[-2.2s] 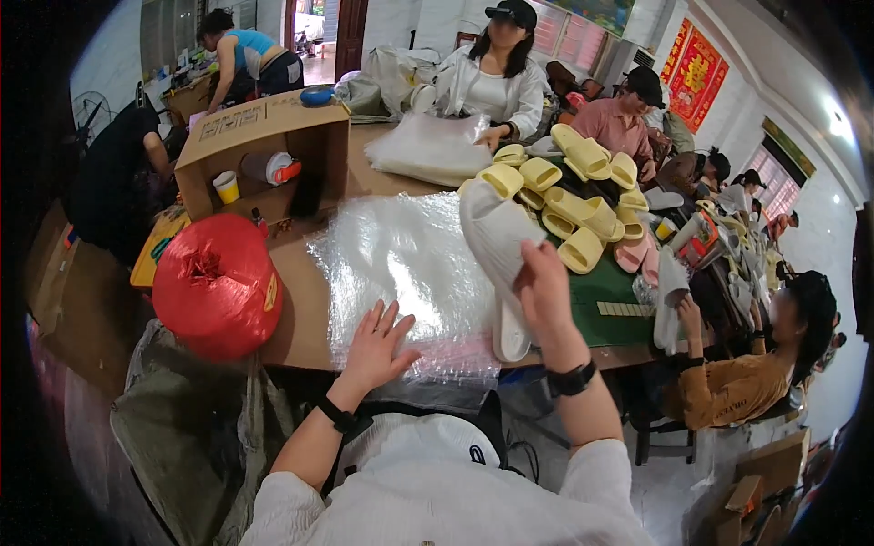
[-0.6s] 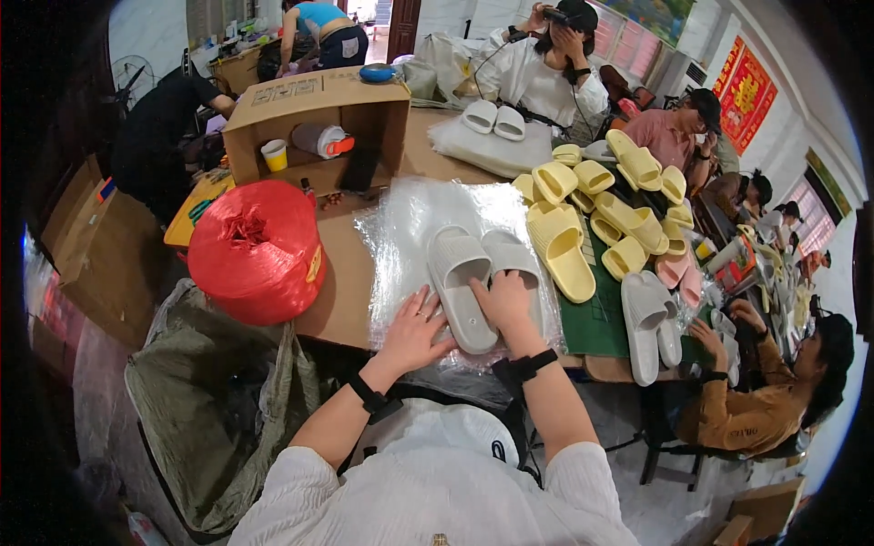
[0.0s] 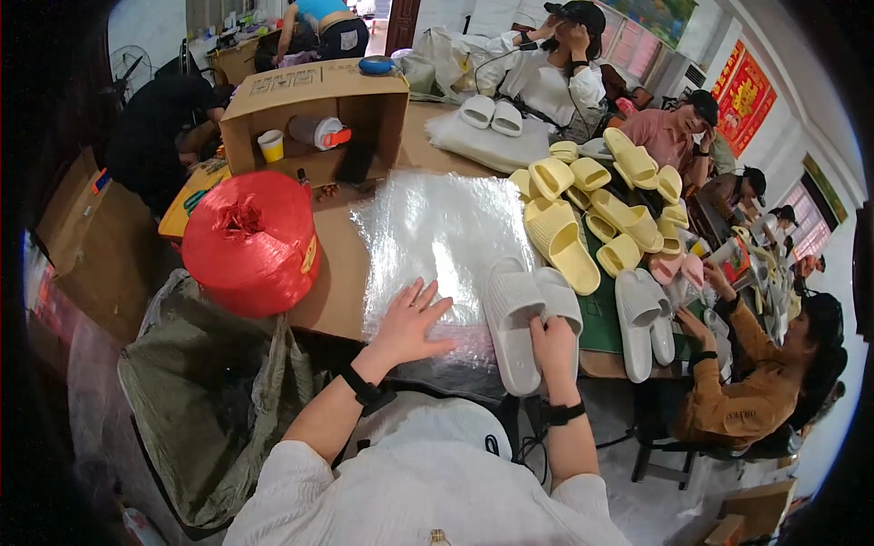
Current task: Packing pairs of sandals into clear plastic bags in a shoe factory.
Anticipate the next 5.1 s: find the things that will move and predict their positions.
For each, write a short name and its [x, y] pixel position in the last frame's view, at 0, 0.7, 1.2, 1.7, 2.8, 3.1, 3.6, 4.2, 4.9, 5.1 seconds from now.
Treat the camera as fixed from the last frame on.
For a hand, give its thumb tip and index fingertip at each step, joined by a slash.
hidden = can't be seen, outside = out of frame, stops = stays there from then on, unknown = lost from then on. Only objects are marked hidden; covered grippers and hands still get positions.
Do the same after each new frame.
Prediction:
pair of light gray sandals: [530, 318] [643, 335] [611, 371] [495, 385] [484, 275] [478, 254] [468, 263] stops
clear plastic bag: [445, 263] [445, 263] [450, 263] [454, 262] [469, 274] [466, 264] [458, 274] stops
left hand: [448, 342]/[447, 301] [435, 366]/[449, 321] [438, 312]/[446, 307] [451, 313]/[450, 308] [489, 373]/[515, 361] [467, 371]/[493, 365] [391, 323]/[388, 302] [398, 335]/[396, 338] [391, 317]/[402, 308] [388, 320]/[398, 310]
right hand: [533, 316]/[542, 329] [649, 357]/[653, 359] [609, 395]/[608, 381] [514, 403]/[515, 390] [479, 302]/[492, 301] [469, 259]/[483, 262] [516, 395]/[510, 373] [537, 337]/[535, 338] [543, 321]/[540, 322] [533, 330]/[540, 324]

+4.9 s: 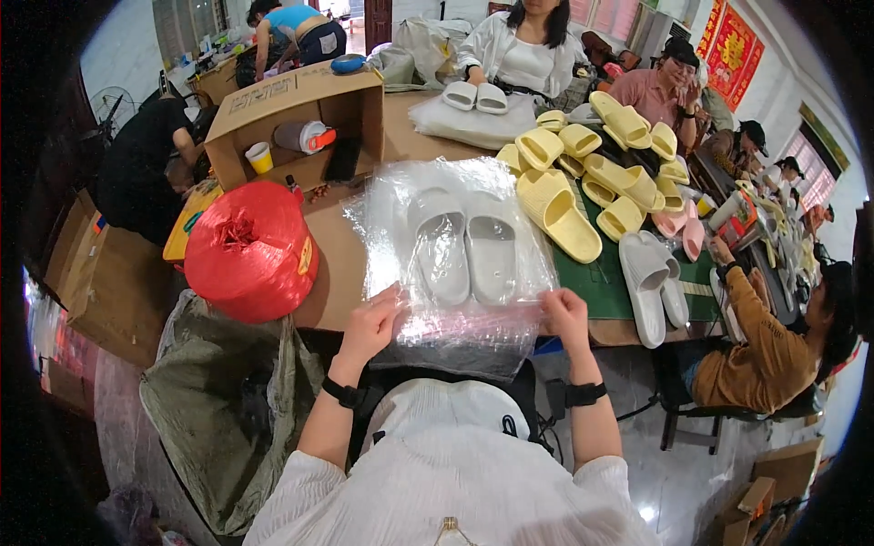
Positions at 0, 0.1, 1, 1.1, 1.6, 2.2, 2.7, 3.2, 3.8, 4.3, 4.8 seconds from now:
left hand: [395, 306]/[403, 296] [391, 309]/[400, 298] [458, 294]/[447, 258] [457, 294]/[441, 256] [457, 294]/[430, 252] [458, 295]/[434, 252] unknown
right hand: [549, 295]/[546, 295] [540, 305]/[546, 298] [493, 300]/[523, 265] stops

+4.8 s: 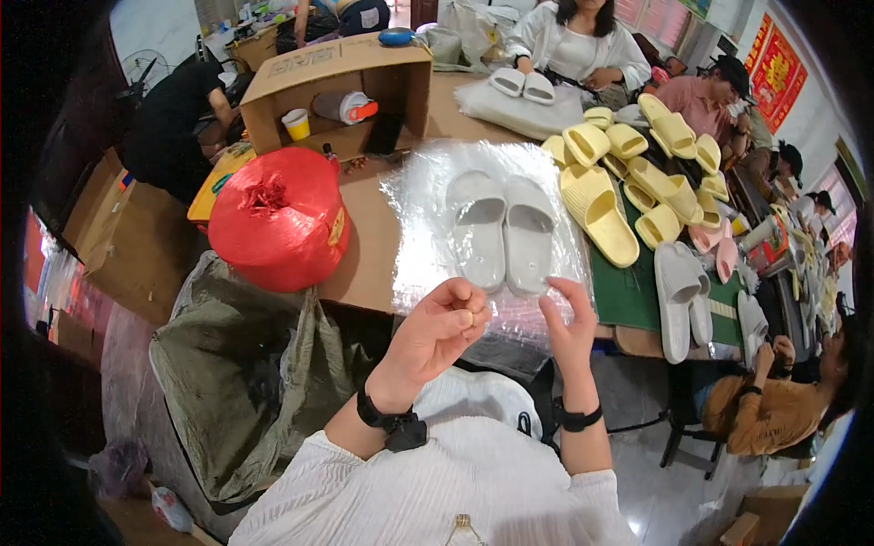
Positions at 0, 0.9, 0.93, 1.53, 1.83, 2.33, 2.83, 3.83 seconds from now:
left hand: [468, 324]/[457, 301] [495, 370]/[504, 352] [493, 369]/[503, 351] [498, 362]/[503, 350] [515, 367]/[521, 352] [509, 357]/[517, 347] [501, 347]/[503, 340] [476, 264]/[469, 255]
right hand: [540, 305]/[554, 284] [523, 367]/[526, 360] [520, 368]/[523, 361] [573, 367]/[574, 376] [610, 357]/[591, 375] [580, 369]/[563, 381] [532, 388]/[532, 387] [538, 273]/[544, 267]

